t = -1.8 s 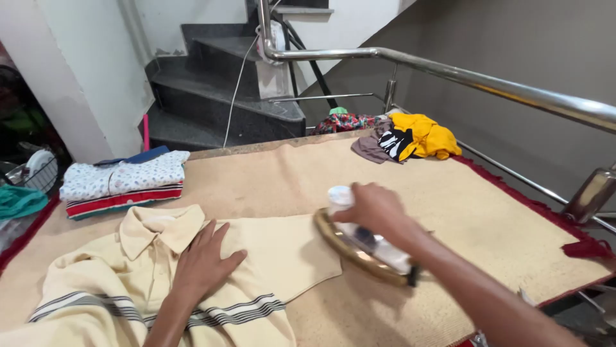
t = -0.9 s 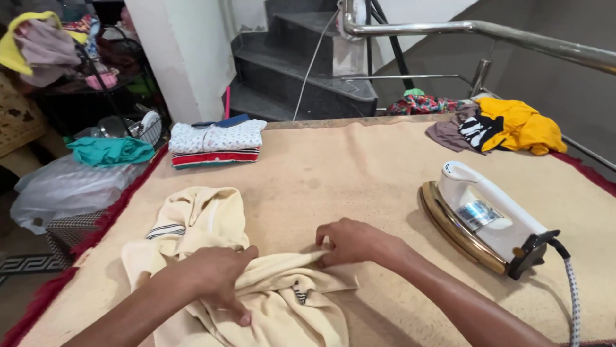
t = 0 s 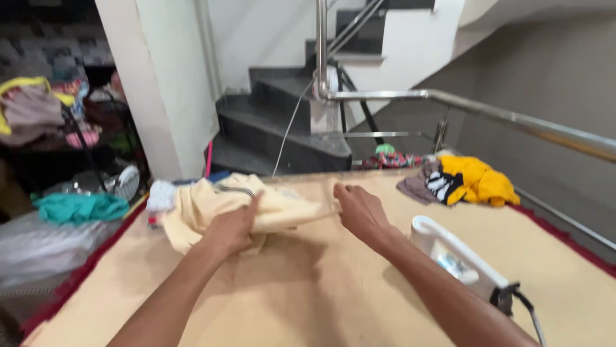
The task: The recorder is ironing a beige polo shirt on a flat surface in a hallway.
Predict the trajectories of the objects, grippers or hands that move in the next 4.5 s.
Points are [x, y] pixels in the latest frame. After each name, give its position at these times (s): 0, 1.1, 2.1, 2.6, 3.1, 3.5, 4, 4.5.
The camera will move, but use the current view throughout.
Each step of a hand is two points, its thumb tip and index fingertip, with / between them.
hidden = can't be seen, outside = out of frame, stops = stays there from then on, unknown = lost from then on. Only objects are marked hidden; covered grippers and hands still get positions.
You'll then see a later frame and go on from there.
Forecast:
beige polo shirt with dark stripes: [231, 212] [263, 260] [250, 263] stops
white and gold clothes iron: [457, 268] [457, 268] [407, 283] outside [382, 281] [371, 292] [357, 294] [357, 328]
left hand: [246, 236]/[259, 192] [311, 339]/[300, 334] [380, 304]/[357, 269] [364, 314]/[343, 276] [351, 317]/[331, 280] [327, 322]/[310, 281] [326, 323]/[308, 282] [295, 283]/[288, 257]
right hand: [342, 209]/[341, 196] [409, 313]/[409, 308] [379, 236]/[394, 242] [395, 290]/[413, 281] [357, 235]/[375, 244] [344, 241]/[364, 249] [330, 246]/[348, 249] [322, 274]/[336, 279]

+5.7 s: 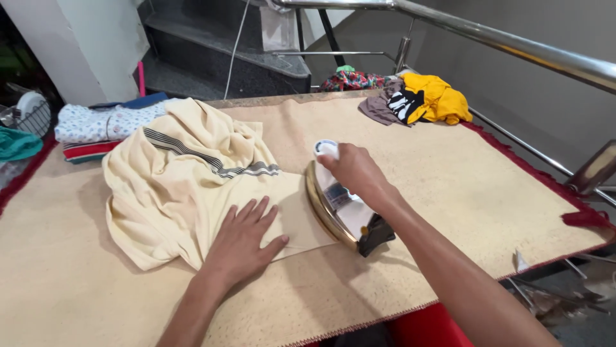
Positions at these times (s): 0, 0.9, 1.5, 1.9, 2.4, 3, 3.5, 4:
white and gold clothes iron: [346, 207] [349, 215] [324, 194] [335, 221] [336, 233] [292, 244] [349, 197] [345, 215]
left hand: [285, 238]/[273, 206] [289, 245]/[274, 201] [271, 263]/[269, 255] [253, 268]/[254, 263] [256, 268]/[255, 264] [231, 244]/[230, 239] [326, 249]/[302, 213] [280, 256]/[279, 244]
right hand: [320, 158]/[338, 170] [319, 175]/[329, 165] [291, 162]/[300, 158] [310, 204]/[306, 173] [303, 233]/[304, 197] [252, 248]/[260, 210] [316, 177]/[333, 155] [305, 199]/[324, 174]

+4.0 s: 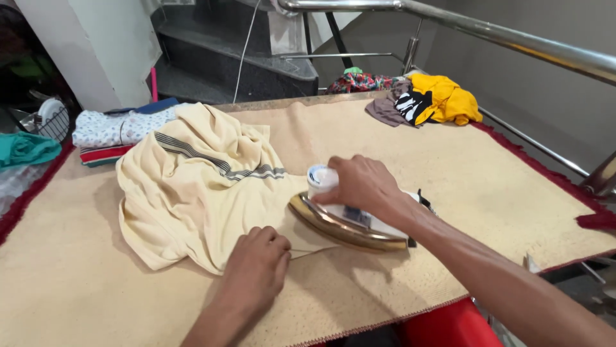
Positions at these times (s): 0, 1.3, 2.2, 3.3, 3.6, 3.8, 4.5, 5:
white and gold clothes iron: [353, 217] [337, 263] [334, 206] [364, 210] [342, 201] [326, 189] [330, 182] [384, 241]
left hand: [288, 258]/[287, 246] [258, 271]/[256, 267] [271, 246]/[265, 249] [312, 238]/[290, 204] [296, 234]/[272, 198] stops
right hand: [313, 201]/[332, 176] [304, 256]/[313, 214] [289, 188]/[312, 166] [330, 187]/[355, 180] [313, 178]/[334, 163] [300, 165]/[320, 152] [298, 158]/[317, 144] [337, 221]/[361, 199]

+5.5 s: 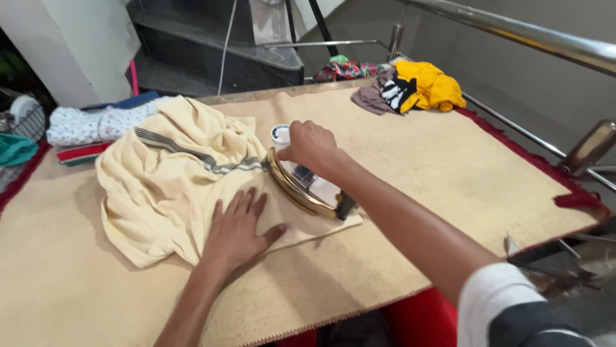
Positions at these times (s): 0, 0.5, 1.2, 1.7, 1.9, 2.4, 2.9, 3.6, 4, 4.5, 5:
beige polo shirt with dark stripes: [193, 185] [193, 185] [209, 188] [256, 183] [265, 172] [199, 189] [192, 219] [204, 209] [236, 182] [102, 238] [91, 242]
white and gold clothes iron: [308, 180] [402, 202] [417, 173] stops
left hand: [285, 227]/[260, 192] [305, 220]/[287, 190] [208, 213]/[214, 198] [170, 210]/[182, 193] [215, 192]/[219, 189] [212, 86]/[214, 85] [266, 152]/[270, 133] [203, 163]/[195, 164] [267, 194]/[259, 163] [109, 232]/[89, 215] [101, 198]/[87, 195]
right hand: [278, 157]/[298, 140] [374, 180]/[395, 162] [232, 255]/[230, 213] [349, 138]/[338, 142] [348, 136]/[343, 126] [264, 168]/[249, 164] [373, 145]/[330, 152] [340, 147]/[338, 141] [355, 146]/[383, 133] [241, 183]/[263, 173] [219, 190]/[231, 186]

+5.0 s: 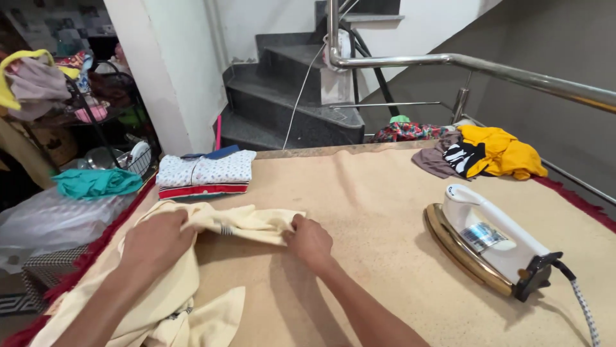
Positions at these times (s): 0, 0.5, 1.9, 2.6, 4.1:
beige polo shirt with dark stripes: [178, 265] [261, 265] [252, 245] stops
white and gold clothes iron: [487, 242] [487, 242] [487, 242] [487, 242] [407, 221]
left hand: [195, 228]/[185, 224] [343, 318]/[351, 317] [348, 186]/[339, 169] [344, 246]/[331, 217] [351, 224]/[336, 200]
right hand: [286, 231]/[296, 228] [409, 231]/[397, 220] [360, 211]/[372, 193] [363, 227]/[374, 207] [386, 181]/[405, 189]

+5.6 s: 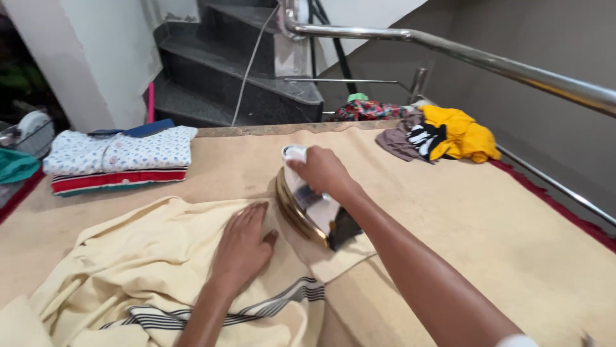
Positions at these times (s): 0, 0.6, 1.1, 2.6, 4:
white and gold clothes iron: [316, 204] [363, 296] [302, 217] [367, 281] [307, 215]
left hand: [274, 233]/[263, 202] [264, 238]/[260, 217] [267, 238]/[262, 214] [271, 246]/[257, 222] [272, 225]/[262, 207]
right hand: [287, 164]/[308, 177] [332, 249]/[346, 231] [277, 173]/[293, 175] [341, 239]/[356, 230] [282, 166]/[297, 187]

